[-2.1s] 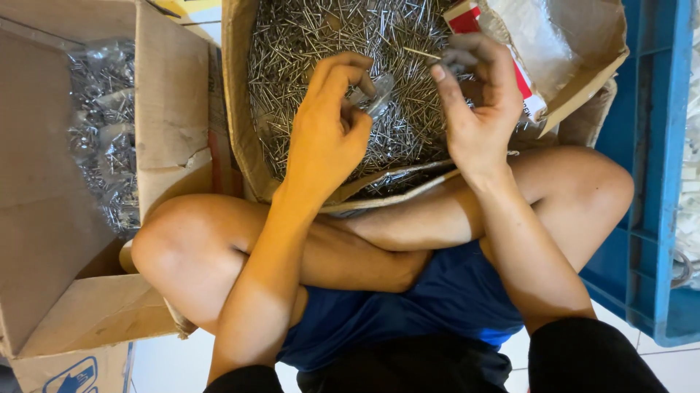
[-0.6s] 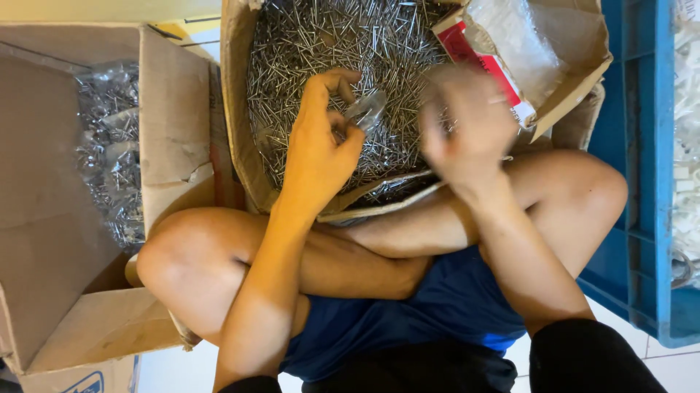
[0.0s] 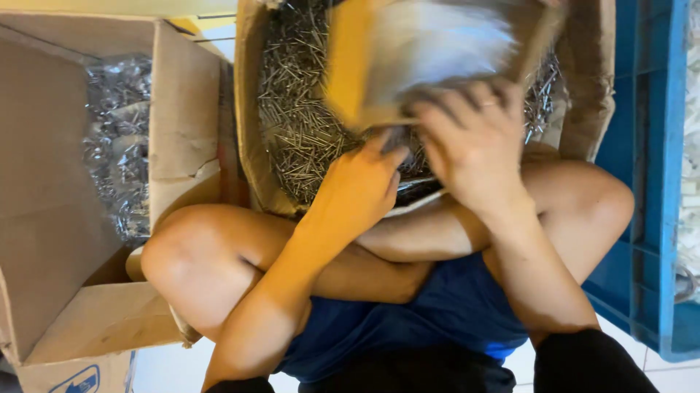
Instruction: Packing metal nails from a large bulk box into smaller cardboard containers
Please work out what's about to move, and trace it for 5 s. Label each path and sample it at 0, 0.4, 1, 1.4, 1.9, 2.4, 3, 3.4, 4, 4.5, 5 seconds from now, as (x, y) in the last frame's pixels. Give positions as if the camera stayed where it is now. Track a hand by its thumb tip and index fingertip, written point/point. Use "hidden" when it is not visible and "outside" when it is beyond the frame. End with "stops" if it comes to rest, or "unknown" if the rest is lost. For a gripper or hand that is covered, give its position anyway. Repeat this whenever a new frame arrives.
small cardboard box with red label: (437, 55) (337, 87) (336, 96) stops
small clear plastic bag: (392, 140) (385, 163) (436, 152) (425, 148) (422, 143) (395, 147) (422, 146) (423, 145) (422, 143) (409, 142) (410, 141)
left hand: (390, 173)/(403, 154) (384, 180)/(388, 173) (417, 153)/(447, 151) (401, 151)/(426, 144) (403, 145)/(428, 128) (393, 151)/(406, 119) (399, 153)/(425, 133) (401, 155)/(429, 135) (403, 153)/(430, 131) (395, 147)/(414, 122) (395, 148)/(415, 119)
right hand: (417, 114)/(411, 106) (374, 127)/(355, 103) (554, 69)/(561, 55) (436, 100)/(449, 84) (445, 95)/(459, 59) (410, 140)/(406, 137) (462, 83)/(456, 84) (453, 92)/(462, 75) (444, 87)/(436, 81) (429, 132)/(421, 121) (429, 126)/(424, 119)

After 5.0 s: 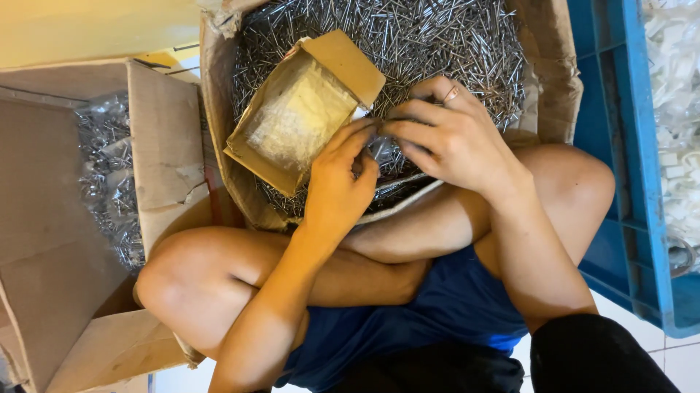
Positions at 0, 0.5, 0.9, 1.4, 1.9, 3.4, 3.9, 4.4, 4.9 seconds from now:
small clear plastic bag: (378, 147) (378, 141) (386, 143) (386, 144) (383, 141) (383, 150) (393, 150) stops
left hand: (365, 156)/(380, 126) (367, 154)/(377, 121) (368, 159)/(386, 130) (368, 159)/(385, 130) (368, 156)/(386, 125) (369, 158)/(388, 129) (374, 160)/(394, 142) (372, 158)/(393, 139) (372, 154)/(391, 134)
right hand: (389, 133)/(385, 127) (388, 147)/(391, 142) (420, 71)/(458, 40) (401, 99)/(412, 101) (396, 114)/(397, 108) (390, 142)/(405, 139) (394, 70)/(434, 21) (379, 106)/(409, 77) (404, 86)/(402, 81)

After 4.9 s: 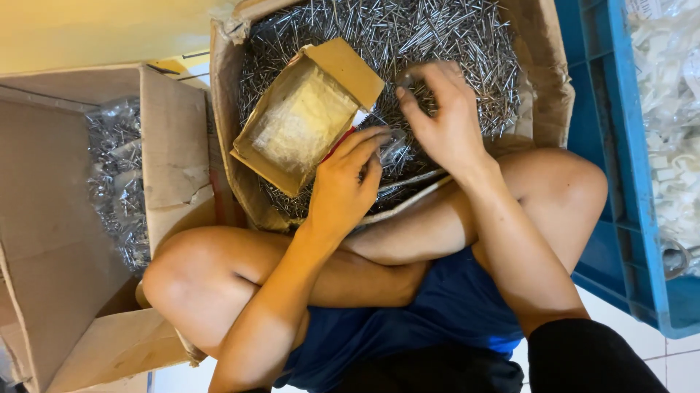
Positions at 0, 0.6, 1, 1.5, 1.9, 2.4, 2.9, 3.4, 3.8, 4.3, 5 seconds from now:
small cardboard box with red label: (307, 117) (307, 117) (307, 117) (307, 117) (307, 117) (307, 117) (307, 117) (307, 117) (304, 119) (326, 78) (501, 66)
small clear plastic bag: (390, 146) (375, 149) (388, 146) (389, 147) (389, 146) (381, 148) (380, 148) (376, 152) (375, 177) (378, 170) (365, 165)
left hand: (373, 154)/(391, 134) (369, 152)/(380, 129) (368, 156)/(390, 131) (369, 159)/(392, 137) (369, 158)/(393, 137) (373, 151)/(383, 131) (372, 148)/(380, 127) (371, 154)/(380, 133) (359, 194)/(378, 182) (360, 194)/(385, 178) (346, 178)/(369, 158)
right hand: (403, 90)/(401, 85) (374, 136)/(369, 124) (418, 76)/(420, 67) (419, 87)/(431, 77) (430, 66)/(433, 64) (389, 130)/(384, 124) (387, 136)/(385, 133) (383, 136)/(379, 128) (337, 130)/(345, 110) (385, 118)/(409, 98) (483, 112)/(525, 123)

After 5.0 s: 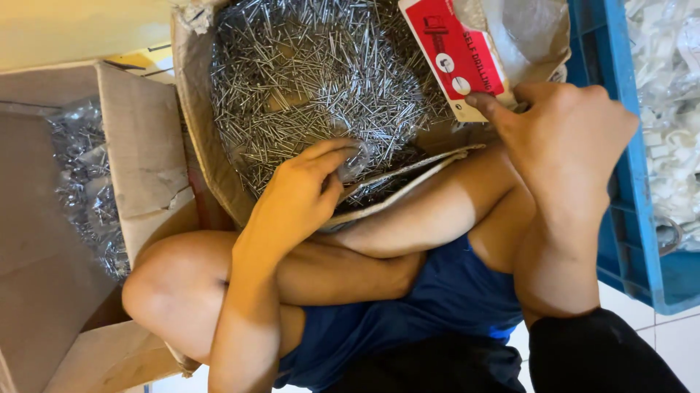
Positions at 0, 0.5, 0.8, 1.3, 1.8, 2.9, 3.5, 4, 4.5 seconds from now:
small cardboard box with red label: (492, 49) (479, 53) (473, 48) (472, 54) stops
small clear plastic bag: (353, 162) (337, 151) (336, 150) (294, 137) (269, 137) (312, 133) (340, 147) (339, 143) (258, 134)
left hand: (333, 176)/(357, 153) (317, 166)/(343, 140) (315, 169)/(340, 141) (271, 162)/(294, 123) (243, 146)/(269, 122) (295, 153)/(317, 114) (326, 162)/(350, 129) (331, 157)/(347, 123) (249, 144)/(258, 121)
right hand: (475, 99)/(519, 109) (456, 84)/(497, 83) (430, 83)/(445, 25) (424, 48)/(439, 12) (405, 99)/(406, 82) (372, 105)/(374, 85) (361, 136)/(367, 120) (359, 138)/(350, 126) (357, 130)/(356, 123)

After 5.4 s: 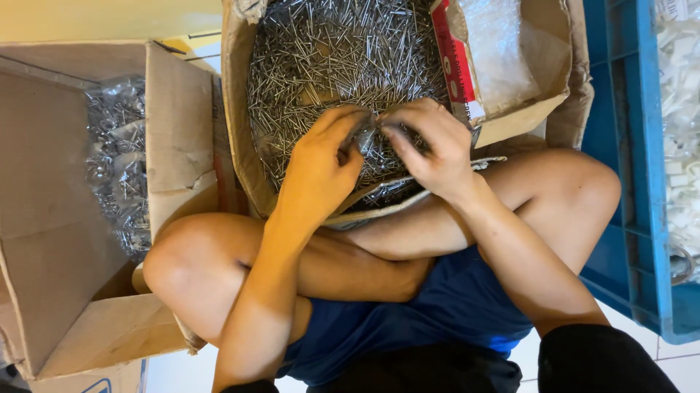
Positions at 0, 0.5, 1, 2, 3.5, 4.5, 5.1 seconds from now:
small clear plastic bag: (363, 133) (349, 129) (352, 126) (343, 130) (348, 126) stops
left hand: (355, 149)/(371, 114) (330, 133)/(348, 117) (333, 131)/(355, 106) (322, 126)/(323, 88) (332, 137)/(345, 110) (346, 137)/(359, 107) (338, 141)/(354, 122)
right hand: (388, 129)/(382, 119) (395, 129)/(393, 113) (386, 115)/(385, 99) (372, 145)/(366, 138) (388, 106)/(400, 74) (371, 141)/(364, 136) (367, 139)/(365, 134)

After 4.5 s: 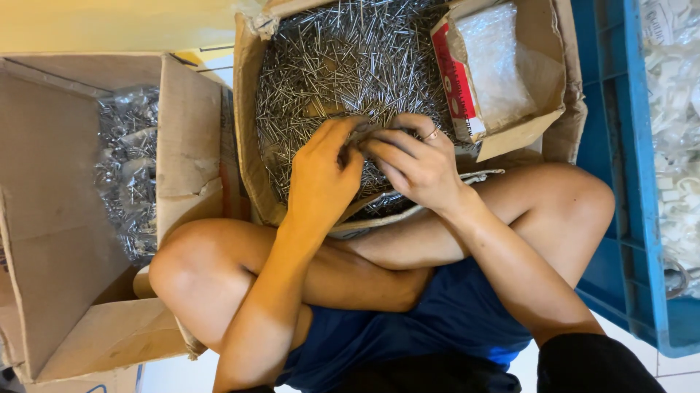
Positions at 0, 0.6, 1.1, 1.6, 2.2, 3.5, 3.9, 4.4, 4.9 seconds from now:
small clear plastic bag: (360, 138) (357, 141) (362, 156) hidden hidden (384, 138) (375, 130) (361, 130) (356, 123)
left hand: (352, 147)/(365, 120) (344, 151)/(360, 134) (347, 180)/(352, 173) (353, 177)/(364, 175) (375, 195)/(378, 192) (374, 157)/(384, 143) (363, 143)/(375, 126) (356, 137)/(364, 114) (342, 136)/(351, 126)
right hand: (376, 152)/(370, 147) (373, 149)/(370, 145) (319, 109)/(320, 96) (274, 151)/(276, 89) (309, 171)/(290, 164) (381, 92)/(390, 68) (380, 107)/(391, 100) (355, 137)/(354, 130) (376, 106)/(372, 91)

